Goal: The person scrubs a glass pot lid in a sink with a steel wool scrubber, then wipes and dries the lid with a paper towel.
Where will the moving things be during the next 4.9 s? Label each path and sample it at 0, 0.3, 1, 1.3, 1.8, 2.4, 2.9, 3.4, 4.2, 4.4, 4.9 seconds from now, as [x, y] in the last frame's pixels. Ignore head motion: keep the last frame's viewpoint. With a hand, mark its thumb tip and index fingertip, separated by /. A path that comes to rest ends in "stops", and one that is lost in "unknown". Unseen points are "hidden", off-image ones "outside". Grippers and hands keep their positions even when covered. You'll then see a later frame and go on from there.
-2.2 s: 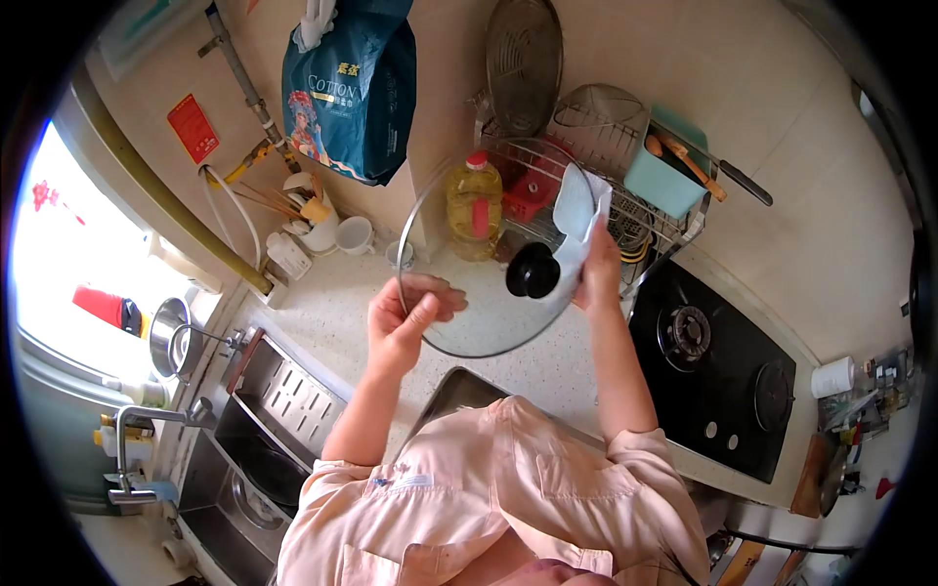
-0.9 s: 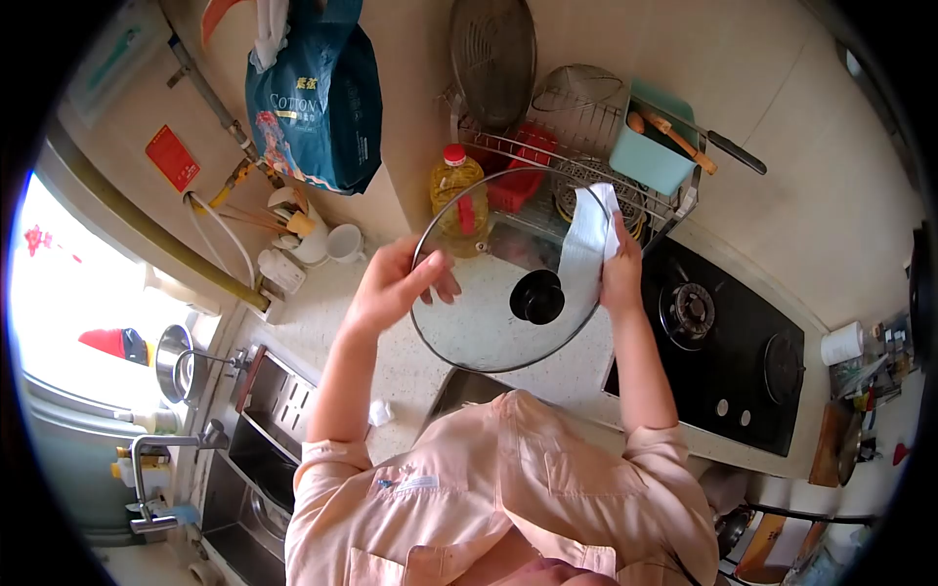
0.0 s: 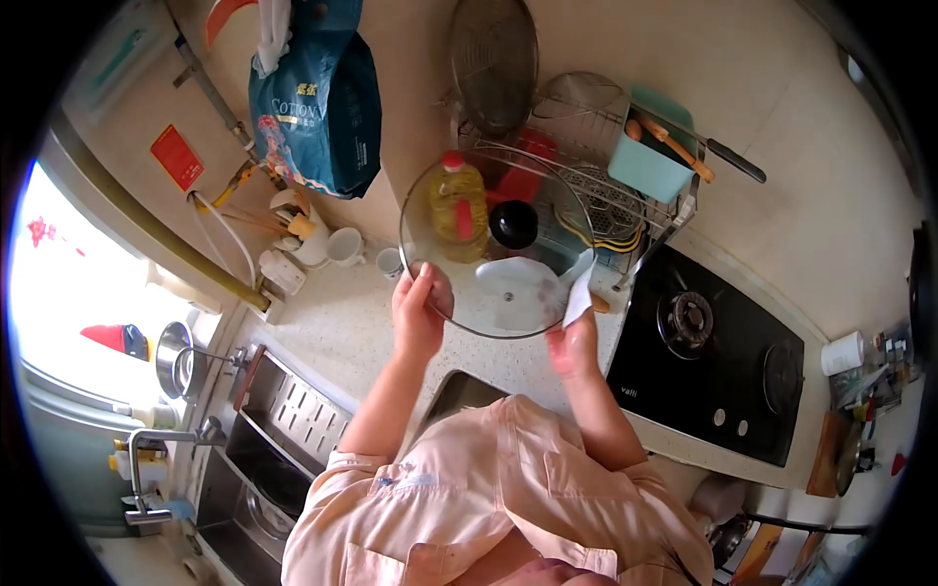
glass pot lid with black knob: [500, 243] [494, 255] [472, 275] [464, 248] [464, 265] [491, 267] [522, 253] [512, 275] [502, 286] [498, 286] [489, 285]
white paper towel: [539, 292] [565, 305] [495, 224] [469, 252] [527, 151] [574, 166] [607, 250] [605, 280] [589, 270] [584, 265] [571, 257]
left hand: [411, 260]/[431, 273] [402, 259]/[431, 265] [406, 276]/[437, 289] [412, 282]/[426, 285] [381, 287]/[417, 291] [378, 261]/[419, 275] [481, 280]/[440, 240] [521, 289]/[510, 279] [526, 312]/[524, 307] [522, 312]/[518, 308] [510, 310]/[508, 308]
right hand: [580, 287]/[563, 270] [585, 296]/[583, 287] [505, 277]/[489, 229] [418, 346]/[428, 279] [506, 199]/[504, 163] [573, 183]/[564, 170] [630, 216]/[616, 220] [599, 288]/[606, 247] [566, 277]/[574, 263] [559, 277]/[567, 252] [556, 264]/[557, 238]

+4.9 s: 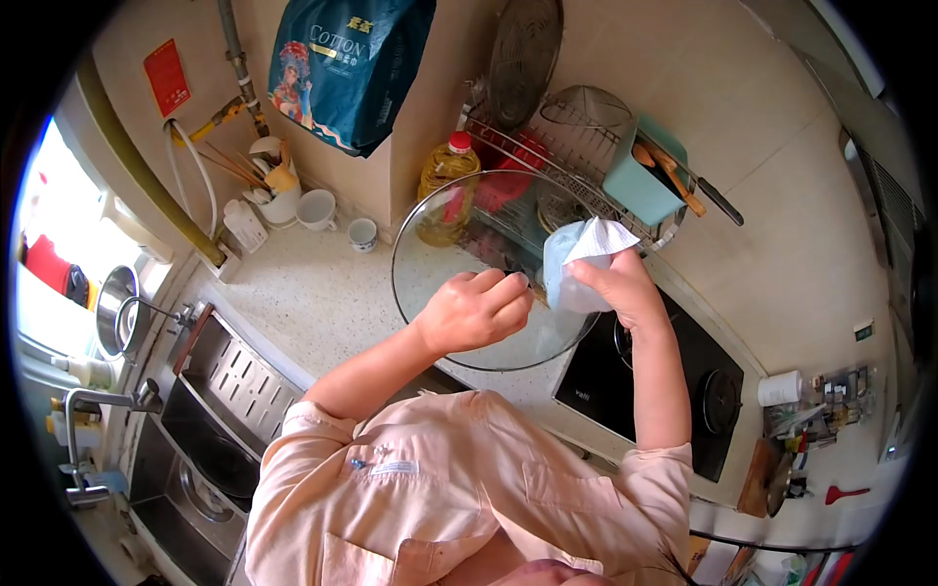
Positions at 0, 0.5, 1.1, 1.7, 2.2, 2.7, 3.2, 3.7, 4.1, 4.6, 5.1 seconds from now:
glass pot lid with black knob: [501, 272] [499, 279] [504, 286] [501, 286] [498, 279] [489, 262] [485, 269] [475, 269] [471, 259] [482, 277] [486, 277]
white paper towel: [585, 259] [583, 260] [584, 260] [577, 231] [599, 252] [578, 254] [570, 260] [556, 258] [539, 260] [555, 225] [550, 220]
left hand: [516, 300]/[520, 298] [514, 304]/[517, 300] [516, 313]/[521, 310] [503, 292]/[503, 279] [501, 280]/[493, 267] [516, 276]/[514, 265] [511, 281]/[506, 270] [492, 269]/[481, 256] [484, 256]/[473, 243] [502, 288]/[499, 275] [498, 294]/[501, 277]
right hand: [572, 264]/[573, 239] [567, 270]/[572, 242] [583, 260]/[578, 228] [578, 275]/[577, 238] [596, 258]/[614, 233] [541, 277]/[581, 234] [538, 279]/[576, 239] [555, 281]/[573, 239] [516, 316]/[502, 293] [550, 278]/[526, 242] [550, 285]/[520, 263]

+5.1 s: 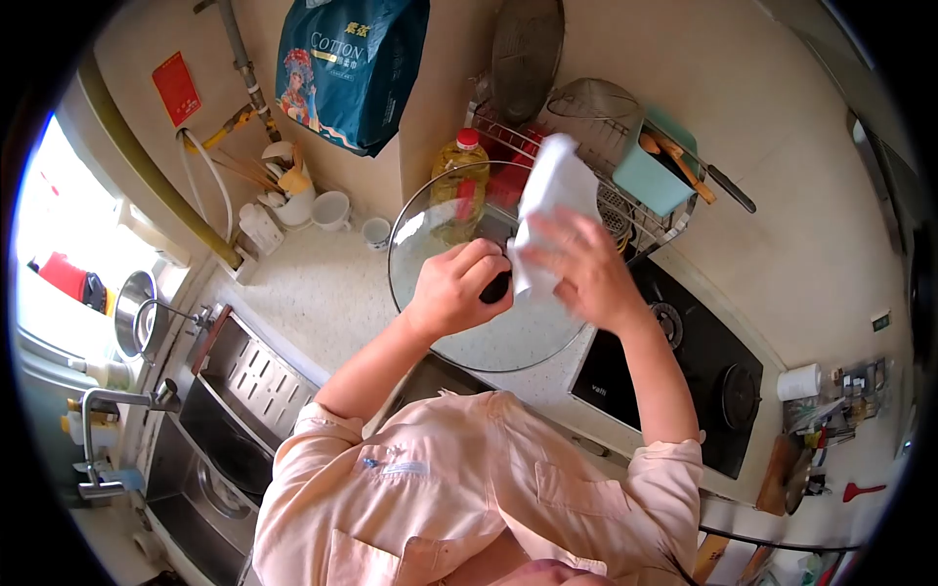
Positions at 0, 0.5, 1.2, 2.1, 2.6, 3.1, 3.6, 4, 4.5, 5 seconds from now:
glass pot lid with black knob: [492, 268] [534, 252] [536, 255] [537, 282] [530, 281] [523, 279] [510, 269] [521, 288] [514, 285] [526, 260]
white paper towel: [554, 209] [599, 261] [635, 269] [599, 286] [599, 294] [595, 293] [630, 277] [608, 206] [580, 256] [601, 279]
left hand: [505, 285]/[507, 267] [528, 289]/[519, 235] [430, 226]/[440, 261] [450, 230]/[453, 260] [448, 230]/[447, 262] [440, 230]/[440, 261] [417, 239]/[425, 268] [426, 236]/[433, 269] [440, 218]/[439, 249] [533, 286]/[501, 251]
right hand: [557, 275]/[525, 253] [621, 226]/[611, 225] [626, 273]/[640, 255] [605, 287]/[607, 255] [588, 295]/[596, 262] [585, 294]/[591, 261] [621, 304]/[622, 265] [582, 270]/[582, 220] [576, 242]/[583, 226] [629, 244]/[608, 262]

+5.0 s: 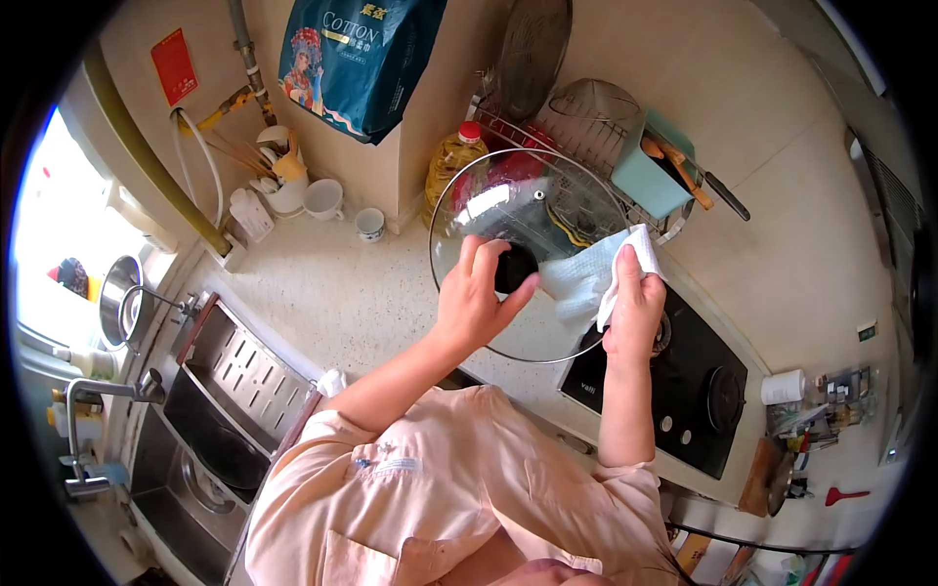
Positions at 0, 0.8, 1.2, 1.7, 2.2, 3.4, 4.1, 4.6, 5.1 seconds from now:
glass pot lid with black knob: [531, 256] [517, 276] [511, 275] [506, 245] [504, 259] [494, 252] [500, 269] [531, 282] [514, 273]
white paper towel: [604, 278] [572, 245] [559, 253] [552, 286] [558, 270] [572, 258] [565, 246] [535, 286] [567, 295]
left hand: [537, 283]/[506, 246] [524, 285]/[505, 265] [518, 280]/[499, 260] [507, 262]/[485, 245] [509, 275]/[491, 257] [491, 263]/[469, 248] [484, 271]/[464, 258] [516, 286]/[497, 267] [501, 277]/[486, 252]
right hand: [633, 245]/[611, 262] [557, 312]/[549, 278] [546, 317]/[538, 295] [534, 303]/[532, 299] [546, 291]/[542, 290] [514, 318]/[514, 283] [617, 220]/[576, 200] [560, 284]/[520, 257] [634, 294]/[581, 251]

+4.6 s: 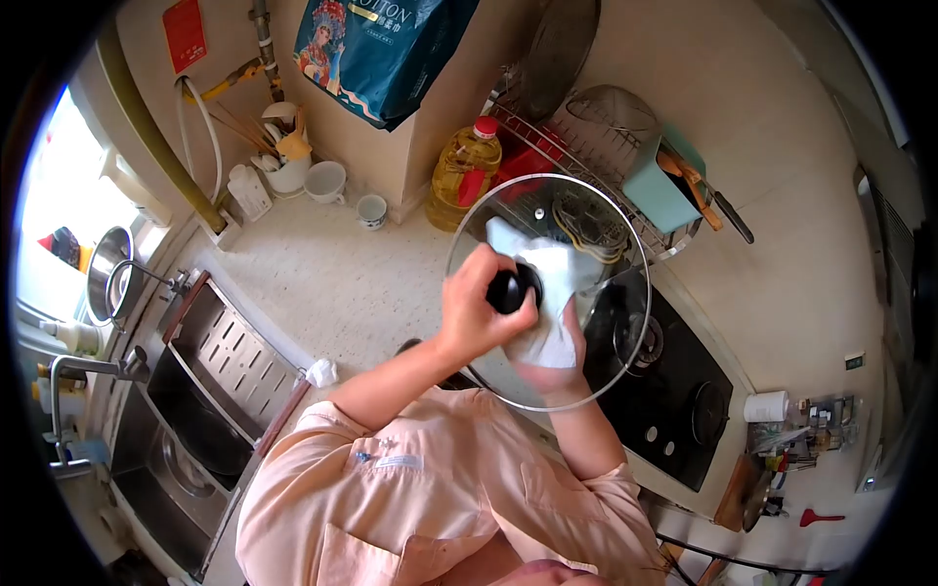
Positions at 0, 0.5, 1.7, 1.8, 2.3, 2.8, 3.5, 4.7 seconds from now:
glass pot lid with black knob: [544, 292] [528, 280] [577, 313] [572, 293] [548, 260] [510, 268] stops
white paper towel: [545, 294] [580, 307] [602, 284] [570, 304] [593, 302] [582, 286] [560, 282] [584, 281]
left hand: [528, 293]/[510, 273] [513, 283]/[501, 256] [546, 318]/[549, 314] [544, 301]/[543, 296] [531, 242]/[512, 236] [507, 243]/[497, 242] [508, 253]/[498, 250] [498, 255]/[489, 252]
right hand: [572, 295]/[532, 263] [646, 313]/[598, 265] [631, 312]/[591, 271] [612, 334]/[568, 285] [593, 320]/[608, 287] [562, 337]/[576, 295] [544, 298]/[546, 295] [569, 294]/[589, 264]

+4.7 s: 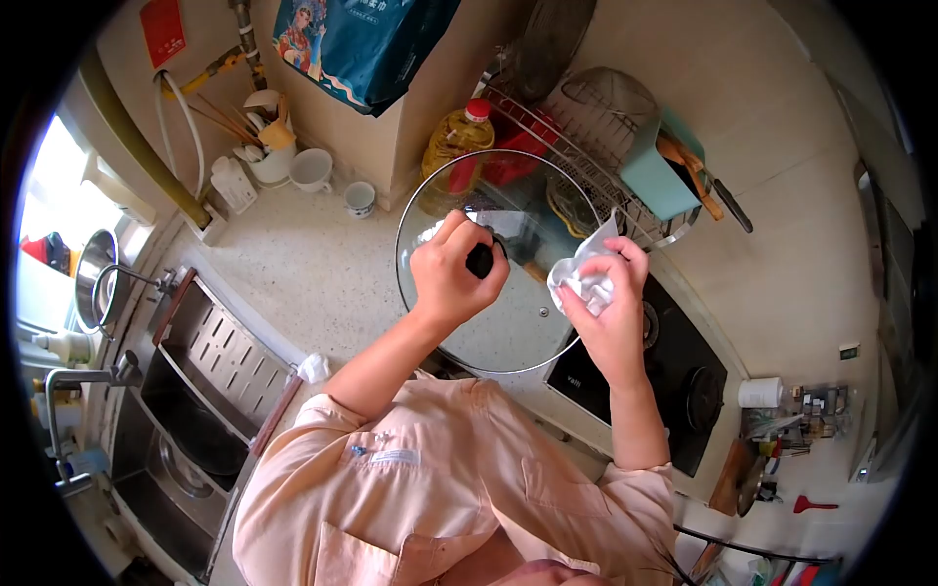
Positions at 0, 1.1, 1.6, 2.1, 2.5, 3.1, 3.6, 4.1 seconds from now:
glass pot lid with black knob: [498, 261] [495, 260] [498, 273] [505, 270] [520, 258] [512, 276] [503, 270] [500, 272]
white paper towel: [585, 275] [589, 277] [556, 316] [563, 301] [593, 298] [580, 314] [589, 310] [541, 309]
left hand: [493, 247]/[484, 245] [502, 253]/[493, 252] [484, 252]/[474, 250] [499, 261]/[496, 260] [524, 261]/[508, 247] [513, 258]/[504, 258] [506, 252]/[497, 252] [497, 245]/[487, 243]
right hand: [568, 288]/[591, 257] [604, 247]/[584, 252] [554, 327]/[559, 309] [555, 306]/[567, 281] [596, 285]/[591, 273] [580, 306]/[584, 291] [599, 291]/[588, 280] [524, 327]/[533, 296]

